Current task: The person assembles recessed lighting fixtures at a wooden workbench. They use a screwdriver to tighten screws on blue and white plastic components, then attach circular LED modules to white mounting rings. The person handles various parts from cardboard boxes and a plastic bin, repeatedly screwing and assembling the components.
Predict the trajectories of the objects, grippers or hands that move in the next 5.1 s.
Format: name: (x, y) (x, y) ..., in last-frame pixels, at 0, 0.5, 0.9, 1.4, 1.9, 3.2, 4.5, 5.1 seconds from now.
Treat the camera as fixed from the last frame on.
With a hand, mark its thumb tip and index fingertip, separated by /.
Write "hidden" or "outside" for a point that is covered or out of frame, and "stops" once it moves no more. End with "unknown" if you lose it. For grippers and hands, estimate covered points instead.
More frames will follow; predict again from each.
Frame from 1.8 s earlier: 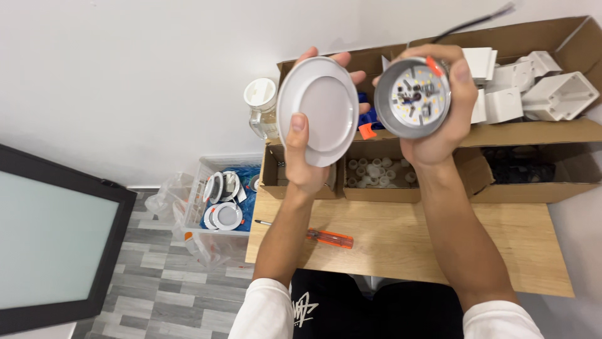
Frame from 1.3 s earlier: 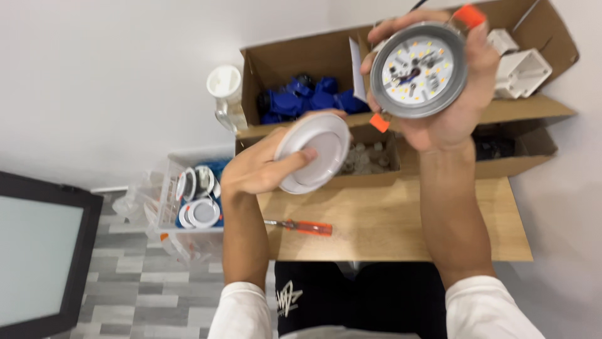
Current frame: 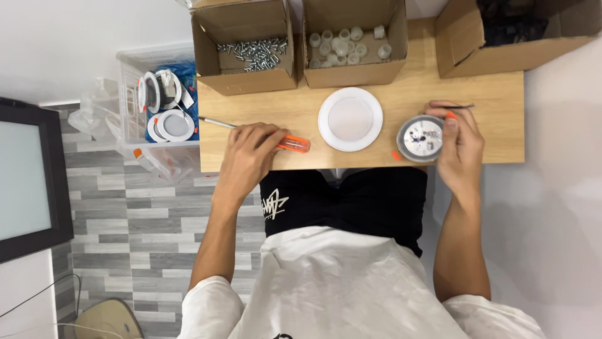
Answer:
orange-handled screwdriver: (262, 136) (357, 219) (421, 226) (526, 195) (477, 153) (431, 152) (453, 129) (450, 135)
gray LED module with orange clips: (421, 138) (405, 140) (405, 140) (405, 140) (401, 141) stops
left hand: (283, 151)/(289, 139) (354, 236)/(364, 235) (416, 255)/(421, 226) (401, 174)/(399, 132) (415, 167)/(403, 140) (406, 165)/(403, 142) (405, 166)/(399, 143) (404, 163)/(395, 130)
right hand: (453, 121)/(430, 116) (444, 155)/(451, 141) (434, 268)/(436, 251) outside/(573, 205) (554, 187)/(521, 180) (458, 208)/(481, 170) (482, 171)/(539, 143) (493, 168)/(489, 164)

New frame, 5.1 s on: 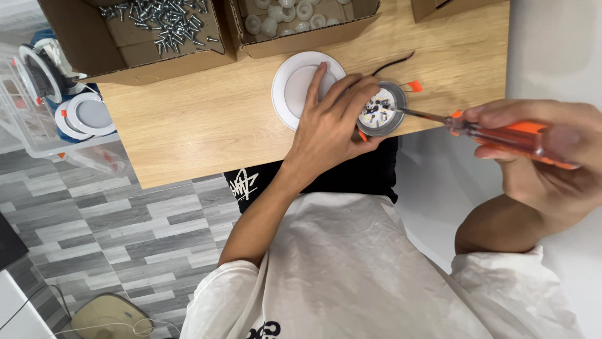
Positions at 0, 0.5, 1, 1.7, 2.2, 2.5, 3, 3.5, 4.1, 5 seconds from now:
orange-handled screwdriver: (475, 129) (503, 131) (478, 118) (445, 132) (543, 150) (522, 136) (432, 156) (419, 147) (402, 143) (404, 145)
gray LED module with orange clips: (380, 109) (382, 110) (382, 109) (384, 110) (381, 111) (379, 119) (365, 156) (355, 144) (348, 148) (341, 138)
left hand: (389, 132)/(376, 94) (389, 134)/(377, 95) (389, 135)/(378, 95) (386, 135)/(381, 95) (384, 137)/(383, 95) (382, 153)/(387, 107) (362, 192)/(345, 151) (349, 164)/(318, 147) (343, 169)/(317, 139) (326, 156)/(299, 142)
right hand: (506, 144)/(501, 139) (544, 131)/(538, 129) (503, 122)/(508, 127) (446, 148)/(477, 147) (492, 152)/(479, 161) (541, 99)/(573, 72) (392, 163)/(411, 129) (384, 152)/(413, 135) (371, 155)/(387, 117) (370, 145)/(393, 132)

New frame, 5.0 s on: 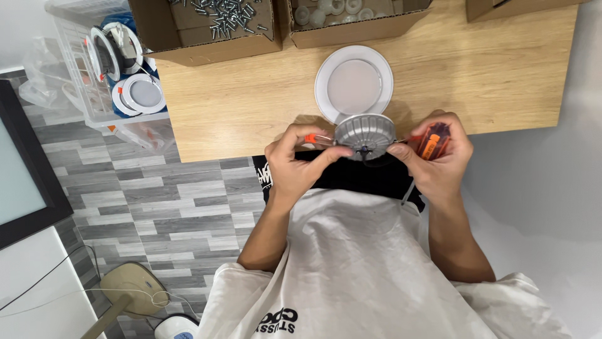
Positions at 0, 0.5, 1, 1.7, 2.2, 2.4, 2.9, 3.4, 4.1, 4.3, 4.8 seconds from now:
orange-handled screwdriver: (430, 151) (426, 166) (422, 165) (437, 191) (432, 192) (439, 179) (429, 165) (400, 168) (434, 137) (432, 140) (424, 158)
gray LED module with orange clips: (365, 137) (363, 156) (358, 159) (282, 58) hidden hidden hidden hidden hidden hidden hidden
white mounting ring: (354, 85) (354, 85) (354, 85) (354, 85) (354, 85) (354, 85) (361, 98) (369, 110) (358, 103) stops
white diffuser disc: (354, 86) (354, 86) (354, 86) (354, 86) (354, 86) (354, 86) (357, 98) (356, 117) (321, 110) (337, 120) (358, 55)
left hand: (348, 152)/(323, 136) (349, 179)/(348, 176) (342, 183)/(332, 160) (279, 124)/(239, 99) unknown
right hand: (394, 147)/(420, 137) (389, 189)/(403, 139) (399, 170)/(398, 149) (478, 156)/(465, 177) (457, 158)/(444, 183) (458, 142)/(443, 169) (439, 127)/(421, 127) (398, 138)/(386, 124) (412, 126)/(414, 103) (407, 133)/(400, 115) (410, 148)/(392, 133)

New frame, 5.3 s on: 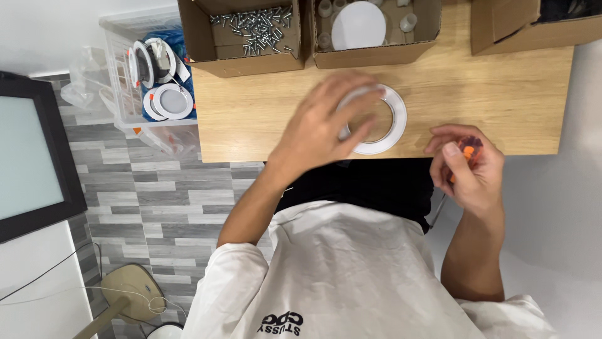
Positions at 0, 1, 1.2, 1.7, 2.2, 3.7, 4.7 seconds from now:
orange-handled screwdriver: (461, 165) (454, 162) (454, 165) (458, 176) (449, 184) (439, 171) outside
white mounting ring: (371, 119) (392, 130) (394, 143) (402, 134) (386, 155) (382, 142) hidden
left hand: (373, 121)/(380, 96) (365, 148)/(357, 101) (363, 154)/(366, 144) (351, 154)/(360, 139) (351, 158)/(356, 166) (342, 143)/(351, 156) (347, 143)/(346, 125)
right hand: (448, 148)/(437, 137) (436, 144)/(434, 139) (457, 145)/(435, 134) (440, 154)/(444, 147) (453, 168)/(433, 137) (416, 164)/(422, 146) outside

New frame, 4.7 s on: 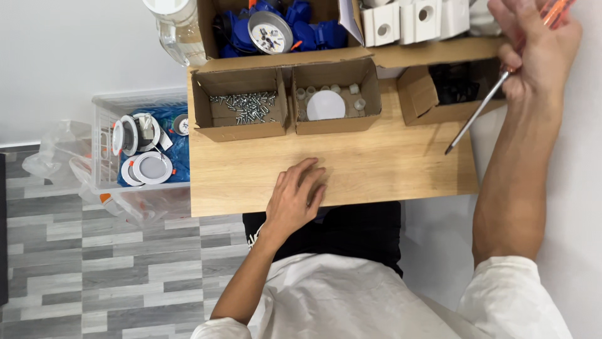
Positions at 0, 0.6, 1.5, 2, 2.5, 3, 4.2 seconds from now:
orange-handled screwdriver: (517, 58) (417, 158) (336, 166) (340, 166) (358, 161) (369, 157) (369, 157)
white downlight cover with diffuser: (152, 168) (152, 168) (141, 171) (147, 171) (148, 180) (299, 194) (332, 190)
gray LED module with orange clips: hidden hidden hidden hidden (154, 176) (308, 189) (343, 178)
left hand: (325, 190)/(324, 175) (327, 187)/(327, 180) (162, 166)/(132, 154) (179, 169)/(140, 156) (133, 186)/(139, 154) (327, 237)/(305, 182) (352, 217)/(327, 156)
right hand: outside/(532, 6) (412, 130)/(392, 133) (294, 157)/(302, 144) (303, 159)/(311, 148) (325, 166)/(331, 157) (326, 211)/(304, 165) (350, 184)/(332, 163)

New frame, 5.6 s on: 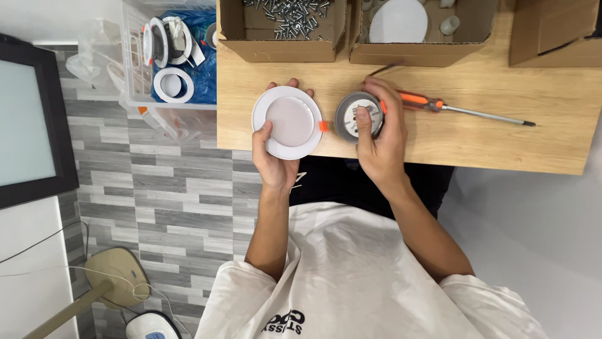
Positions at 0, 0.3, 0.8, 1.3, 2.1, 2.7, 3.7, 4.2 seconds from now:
orange-handled screwdriver: (438, 105) (438, 105) (436, 105) (504, 141) (492, 139) (485, 143) (430, 148) (444, 148)
white downlight cover with diffuser: (287, 122) (283, 120) (292, 104) stops
gray LED module with orange clips: (358, 117) (347, 118) (347, 118) (361, 123) (374, 129) stops
left hand: (268, 118)/(280, 91) (282, 124)/(252, 95) (289, 124)/(274, 105) (370, 149)/(366, 131) (400, 151)/(380, 128) (401, 152)/(381, 129) (397, 154)/(381, 130) (394, 158)/(372, 120)
right hand: (365, 112)/(372, 87) (375, 123)/(388, 97) (415, 107)/(432, 79) (482, 150)/(504, 131) (505, 142)/(528, 134) (496, 145)/(525, 137) (415, 167)/(471, 173) (456, 159)/(439, 141)

